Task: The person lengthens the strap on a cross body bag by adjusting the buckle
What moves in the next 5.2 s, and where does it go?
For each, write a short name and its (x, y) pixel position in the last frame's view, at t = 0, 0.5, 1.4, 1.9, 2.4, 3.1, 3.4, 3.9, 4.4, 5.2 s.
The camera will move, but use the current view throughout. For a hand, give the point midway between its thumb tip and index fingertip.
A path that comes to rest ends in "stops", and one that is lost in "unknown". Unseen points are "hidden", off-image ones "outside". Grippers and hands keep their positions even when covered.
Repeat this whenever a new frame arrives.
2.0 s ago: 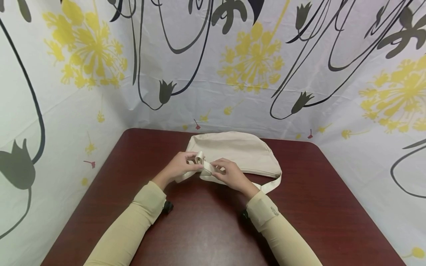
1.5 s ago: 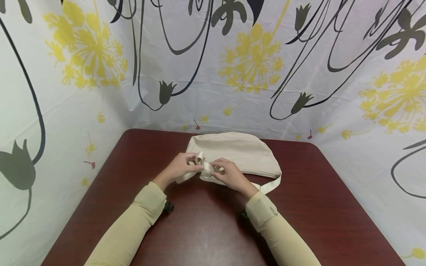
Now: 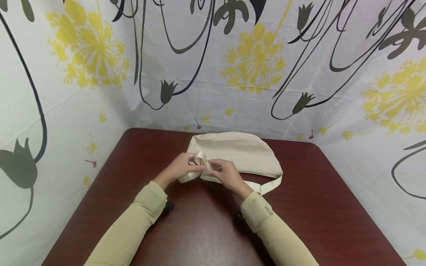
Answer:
left hand: (209, 165) (205, 171) stops

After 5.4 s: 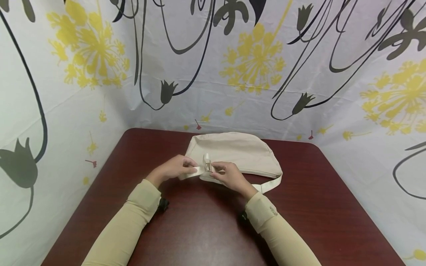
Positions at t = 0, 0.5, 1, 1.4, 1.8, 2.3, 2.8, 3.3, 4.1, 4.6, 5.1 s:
left hand: (201, 170) (201, 170) (199, 171) (199, 171) (198, 171) (197, 171) (197, 171) (196, 171) stops

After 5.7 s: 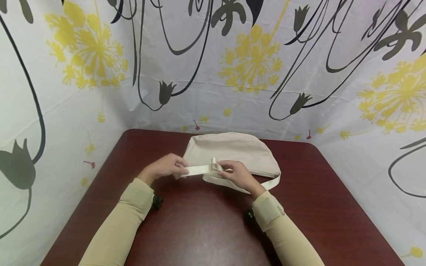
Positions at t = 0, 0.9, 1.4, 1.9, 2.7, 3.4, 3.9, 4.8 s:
left hand: (192, 173) (189, 173) (188, 172) (187, 171) (185, 170) (216, 170) (213, 171) (205, 166)
right hand: (220, 170) (221, 171) (222, 171) (225, 171) (225, 171) (216, 173) (217, 176) (250, 184)

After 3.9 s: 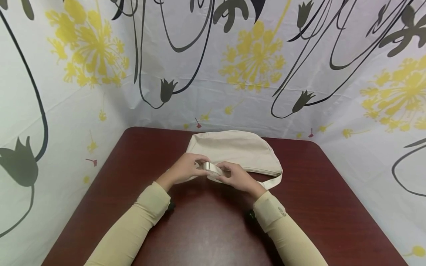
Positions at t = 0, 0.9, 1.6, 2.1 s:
left hand: (215, 170) (207, 165) (212, 174) (215, 185)
right hand: (219, 174) (252, 182) (272, 187) (278, 189)

